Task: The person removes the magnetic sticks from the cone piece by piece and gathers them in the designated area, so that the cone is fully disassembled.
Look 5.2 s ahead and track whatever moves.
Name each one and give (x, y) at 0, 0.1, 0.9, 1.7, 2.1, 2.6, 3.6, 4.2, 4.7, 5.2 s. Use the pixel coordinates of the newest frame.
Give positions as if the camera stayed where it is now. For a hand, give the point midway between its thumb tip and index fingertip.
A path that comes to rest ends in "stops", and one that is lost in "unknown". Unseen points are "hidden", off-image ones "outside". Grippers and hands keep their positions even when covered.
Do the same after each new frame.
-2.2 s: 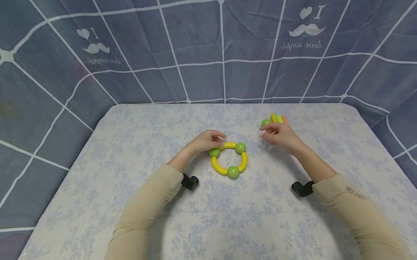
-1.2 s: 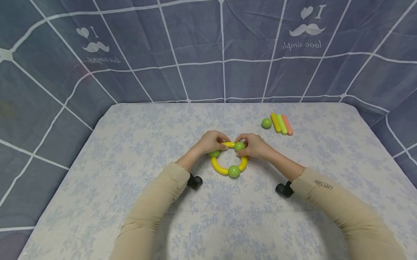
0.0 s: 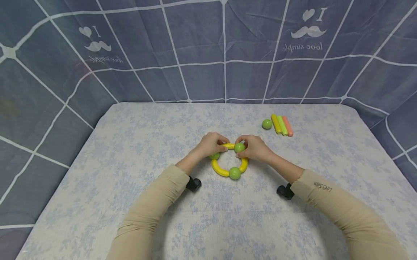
green magnetic ball: (240, 149) (240, 149) (240, 149) (242, 148) (240, 149) (244, 145) (271, 134) stops
curved yellow magnetic stick: (227, 146) (227, 146) (224, 145) (220, 146) stops
left hand: (227, 146) (227, 146) (224, 146) (218, 147) stops
right hand: (234, 151) (234, 152) (235, 153) (236, 151) (235, 152) (239, 147) (266, 135) stops

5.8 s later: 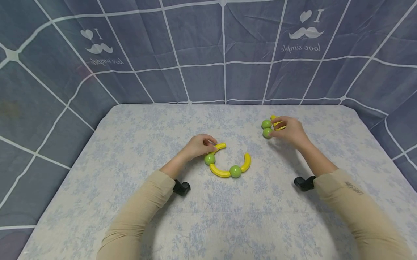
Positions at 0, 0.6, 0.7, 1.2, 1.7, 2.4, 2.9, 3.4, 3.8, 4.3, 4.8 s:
curved yellow magnetic stick: (247, 162) (247, 162) (247, 162) (247, 161) (247, 161) (245, 160) (245, 161) (243, 161) (245, 157) (251, 140) (249, 126)
left hand: (215, 147) (216, 147) (219, 149) (236, 166) (237, 171) stops
right hand: (268, 129) (255, 146) (252, 150) (244, 159) (244, 160) (244, 154) (241, 155) (238, 154) (241, 149) (248, 133) (246, 121)

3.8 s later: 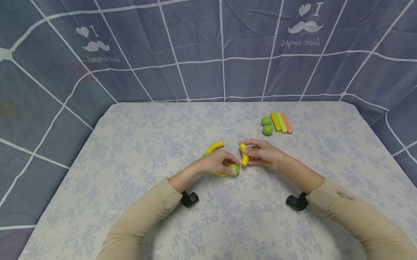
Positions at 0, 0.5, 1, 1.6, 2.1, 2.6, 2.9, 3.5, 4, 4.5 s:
curved yellow magnetic stick: (245, 155) (251, 137) (248, 123) stops
curved yellow magnetic stick: (214, 146) (214, 146) (214, 146) (214, 146) (214, 146) (214, 146) (214, 146) (219, 148) (227, 153) (227, 155)
green magnetic ball: (205, 155) (205, 155) (205, 155) (205, 155) (205, 155) (205, 155) (208, 156) (208, 153) (212, 152) (213, 152)
curved yellow magnetic stick: (220, 174) (220, 174) (220, 174) (220, 174) (220, 174) (220, 174) (220, 174) (209, 169) (204, 166) (204, 167)
green magnetic ball: (233, 170) (234, 170) (234, 170) (233, 171) (232, 171) (232, 171) (232, 171) (221, 177) (211, 179) (210, 179)
left hand: (235, 170) (235, 170) (235, 170) (235, 171) (234, 169) (209, 149) (207, 153) (208, 154) (212, 151) (214, 153)
right hand: (241, 147) (247, 130) (245, 119) (245, 118) (245, 117) (230, 123) (213, 142) (211, 150) (216, 153) (218, 154)

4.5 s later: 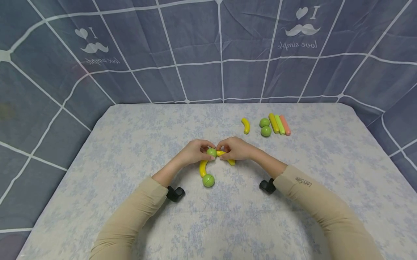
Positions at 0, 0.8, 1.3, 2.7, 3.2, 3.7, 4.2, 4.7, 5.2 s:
curved yellow magnetic stick: (226, 156) (231, 151) (239, 128) (238, 126) stops
left hand: (213, 154) (213, 154) (213, 154) (213, 154) (211, 154) (206, 158) (206, 160) stops
right hand: (216, 156) (222, 149) (232, 124) (232, 120) (229, 124) (214, 148) (207, 155) stops

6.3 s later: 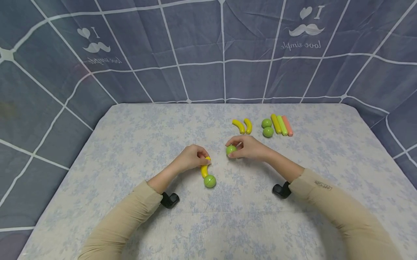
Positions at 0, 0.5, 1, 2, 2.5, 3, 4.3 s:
green magnetic ball: (231, 151) (256, 147) (268, 143) stops
left hand: (207, 162) (207, 163) (207, 162) (207, 162) (207, 163) (208, 163) (202, 169)
right hand: (226, 152) (251, 147) (263, 143) (266, 142) (265, 142) (266, 139) (205, 161)

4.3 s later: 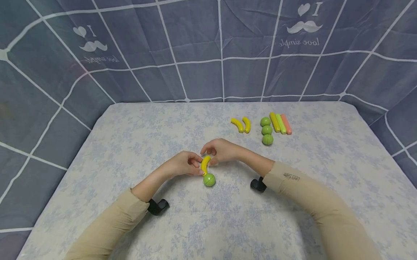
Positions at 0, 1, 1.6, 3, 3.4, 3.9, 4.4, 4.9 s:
curved yellow magnetic stick: (205, 165) (206, 163) (206, 162) (208, 149) (207, 144) (206, 138) (206, 135) (207, 133)
green magnetic ball: (209, 180) (204, 180) (207, 180) (214, 165) (218, 157) (221, 145) (224, 141) (225, 139)
left hand: (201, 168) (203, 169) (207, 167) (209, 151) (208, 144) (207, 137) (206, 131) (206, 130)
right hand: (203, 160) (207, 162) (208, 161) (213, 148) (213, 149) (214, 145) (218, 138) (219, 136)

